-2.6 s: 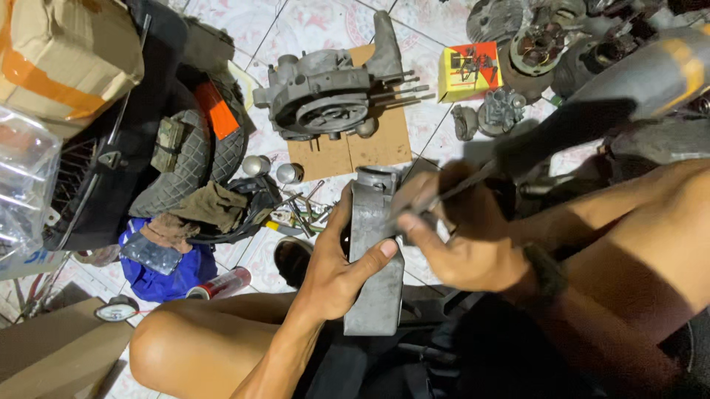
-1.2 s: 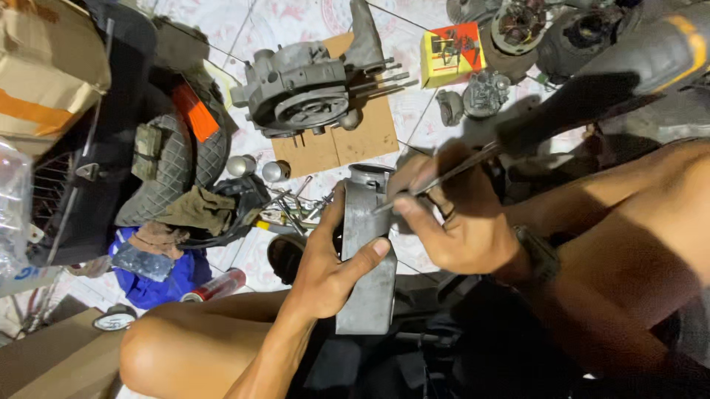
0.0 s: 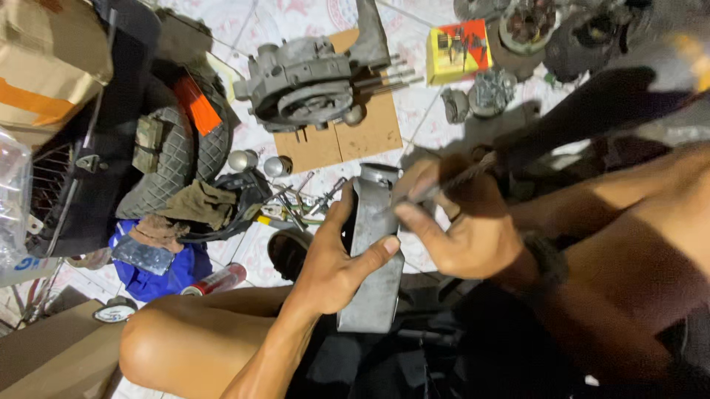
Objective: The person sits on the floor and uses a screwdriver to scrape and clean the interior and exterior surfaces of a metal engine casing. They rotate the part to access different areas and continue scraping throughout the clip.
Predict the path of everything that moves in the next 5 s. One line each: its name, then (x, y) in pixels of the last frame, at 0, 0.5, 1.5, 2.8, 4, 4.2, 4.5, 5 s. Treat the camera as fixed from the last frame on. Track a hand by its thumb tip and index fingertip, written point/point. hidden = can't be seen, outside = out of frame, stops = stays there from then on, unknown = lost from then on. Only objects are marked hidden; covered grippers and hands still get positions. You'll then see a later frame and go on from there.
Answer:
screwdriver with black and yellow handle: (505, 153) (482, 173) (504, 150) (513, 148) (526, 141) (529, 142) (509, 169) (531, 138)
left hand: (393, 249)/(351, 188) (395, 247)/(350, 188) (401, 247)/(356, 189) (405, 254)/(360, 184) (400, 254)/(360, 183) (398, 255)/(360, 183) (397, 256)/(358, 186) (407, 249)/(364, 189)
right hand: (402, 224)/(414, 208) (401, 225)/(413, 210) (408, 213)/(420, 199) (418, 210)/(431, 196) (425, 210)/(439, 196) (424, 212)/(442, 198) (422, 217)/(438, 203) (431, 204)/(452, 184)

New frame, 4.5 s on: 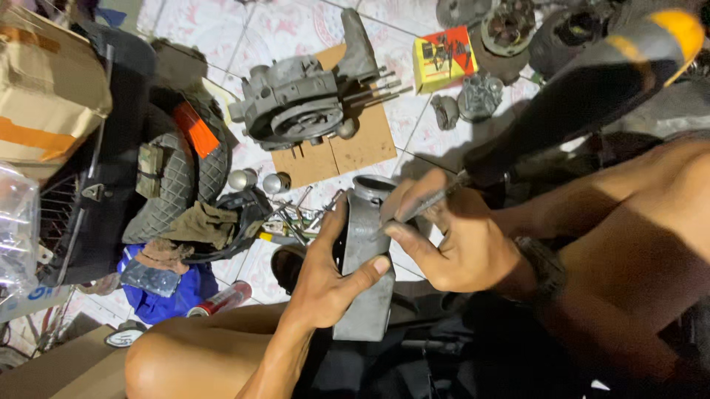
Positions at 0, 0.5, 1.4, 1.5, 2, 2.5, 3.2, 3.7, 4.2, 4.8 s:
grey metal casing with round neck: (365, 253) (371, 250) (384, 233) (378, 230) (369, 227) (366, 214) (362, 217) (363, 219) (366, 217) (370, 222)
screwdriver with black and yellow handle: (473, 174) (495, 142) (548, 110) (528, 122) (505, 188) (522, 177) (517, 169) (500, 179) (516, 163) (502, 172)
left hand: (383, 263)/(343, 197) (390, 256)/(350, 199) (395, 261)/(357, 179) (390, 258)/(352, 175) (388, 251)/(336, 186) (391, 237)/(326, 188) (391, 240)/(326, 191) (395, 238)/(326, 189) (392, 242)/(327, 189) (399, 243)/(331, 189)
right hand: (395, 225)/(409, 211) (407, 212)/(425, 191) (433, 185)/(424, 185) (422, 194)/(419, 192) (398, 222)/(411, 214) (390, 219)/(401, 218) (392, 217)/(412, 211) stops

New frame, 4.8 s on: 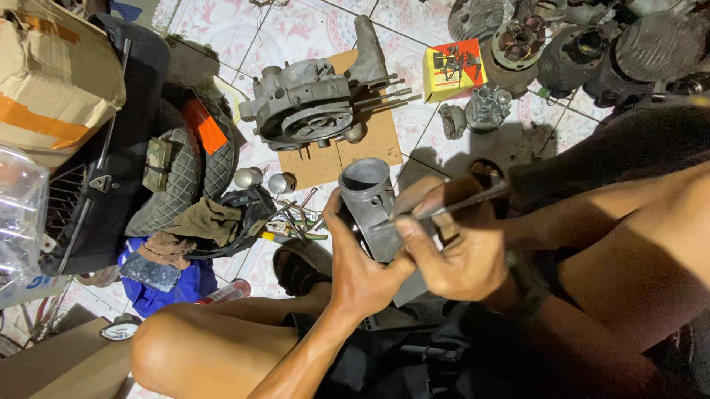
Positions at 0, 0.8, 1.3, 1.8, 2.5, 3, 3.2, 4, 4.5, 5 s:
grey metal casing with round neck: (382, 228) (374, 227) (378, 225) (376, 226) (379, 228) (378, 226) (379, 226) (376, 228) (370, 220) (364, 227)
screwdriver with black and yellow handle: (516, 186) (515, 195) (517, 196) (516, 197) (518, 194) (526, 176) (525, 177) (519, 193) (600, 156) (591, 176)
left hand: (409, 250)/(345, 194) (407, 243)/(340, 197) (406, 242)/(344, 195) (406, 242)/(343, 195) (411, 249)/(343, 197) (406, 253)/(342, 196) (405, 251)/(342, 195) (404, 255)/(338, 197) (397, 256)/(328, 196) (406, 262)/(321, 204)
right hand: (408, 227)/(427, 215) (407, 231)/(423, 221) (405, 232)/(422, 223) (404, 234)/(425, 224) (407, 234)/(424, 222) (408, 228)/(423, 217) (410, 227)/(427, 216) (412, 230)/(427, 218) (458, 206)/(497, 197) (453, 232)/(475, 213)

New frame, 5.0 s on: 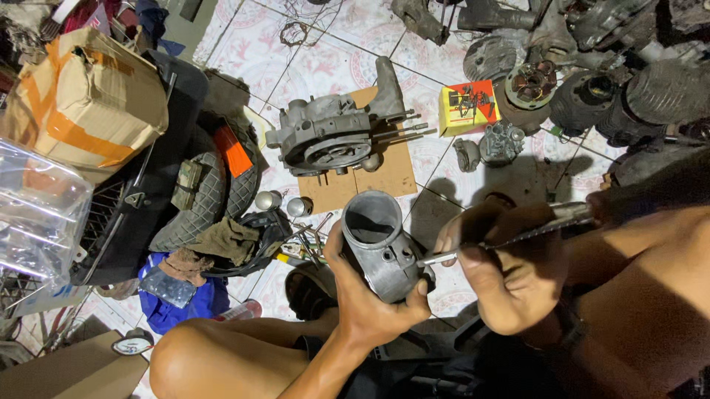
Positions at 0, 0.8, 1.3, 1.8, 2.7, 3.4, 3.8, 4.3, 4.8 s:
grey metal casing with round neck: (383, 250) (388, 250) (387, 254) (374, 255) (336, 248) (336, 255) (341, 259) (352, 271) (347, 272)
screwdriver with black and yellow handle: (593, 211) (571, 220) (551, 173) (478, 159) (493, 195) (456, 277) (475, 265) (514, 242) (492, 247)
left hand: (422, 286)/(344, 227) (416, 286)/(356, 222) (394, 264)/(352, 215) (340, 242)/(344, 216) (315, 275)/(325, 210) (324, 277)/(330, 212) (321, 283)/(332, 219) (307, 285)/(333, 242) (294, 284)/(321, 249)
right hand: (468, 257)/(488, 240) (444, 258)/(463, 254) (451, 234)/(461, 221) (433, 198)/(437, 193) (417, 243)/(411, 239) (380, 294)/(393, 289) (394, 290)/(405, 286) (404, 280)/(414, 272) (407, 276)/(419, 267)

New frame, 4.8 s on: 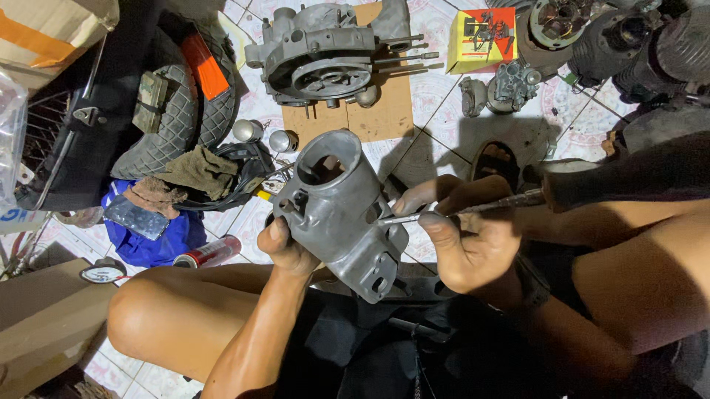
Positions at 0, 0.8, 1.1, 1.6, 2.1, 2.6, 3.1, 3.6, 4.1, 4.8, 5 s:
grey metal casing with round neck: (344, 214) (354, 223) (357, 222) (360, 222) (365, 219) (320, 186) (312, 175) (307, 181) (296, 191) (297, 182) (311, 180)
screwdriver with black and yellow handle: (548, 195) (528, 191) (519, 197) (514, 205) (616, 141) (483, 110) (427, 138) (377, 149) stops
small silver wrench: hidden hidden hidden hidden hidden (387, 205) (387, 205) (387, 205) (385, 169) (380, 36) (382, 12)
left hand: (281, 224)/(315, 187) (292, 207)/(332, 174) (306, 210)/(345, 180) (302, 200)/(336, 181) (302, 201)/(343, 174) (287, 199)/(308, 148) (251, 172)/(300, 148) (253, 170)/(298, 154) (254, 188)/(282, 156) (268, 172)/(291, 134) (284, 154)/(301, 124)
right hand: (424, 224)/(437, 215) (415, 226)/(427, 226) (401, 236)/(411, 236) (407, 236)/(413, 238) (513, 183)/(495, 189) (447, 142)/(459, 139) (434, 188)/(442, 183) (395, 195)/(401, 191) (385, 211)/(394, 205) (396, 78)/(394, 54) (389, 50)/(374, 26)

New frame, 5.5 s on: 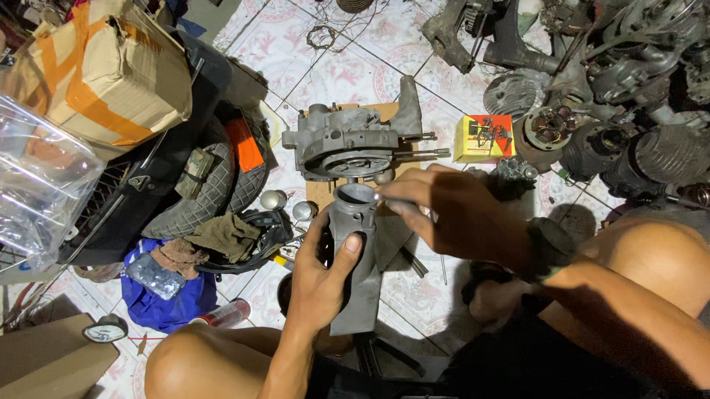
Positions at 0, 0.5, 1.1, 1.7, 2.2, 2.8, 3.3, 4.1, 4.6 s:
grey metal casing with round neck: (355, 257) (353, 257) (347, 260) (384, 248) (325, 247) (387, 263) (327, 243) (384, 252) (320, 240)
small silver wrench: (399, 203) (386, 204) (384, 208) (414, 198) (374, 214) (416, 219) (379, 214) (420, 215) (378, 225)
left hand: (355, 244)/(335, 210) (355, 241)/(333, 211) (357, 241)/(325, 215) (405, 281)/(361, 220) (354, 252)/(303, 216) (412, 298)/(364, 231) (352, 247)/(300, 213) (410, 292)/(360, 222) (355, 249)/(294, 218)
right hand: (397, 214)/(384, 198) (399, 220)/(376, 206) (401, 227)/(379, 211) (393, 210)/(382, 189) (401, 213)/(408, 212) (393, 228)/(387, 211) (403, 214)/(422, 226) (400, 204)/(404, 200) (406, 240)/(411, 237)

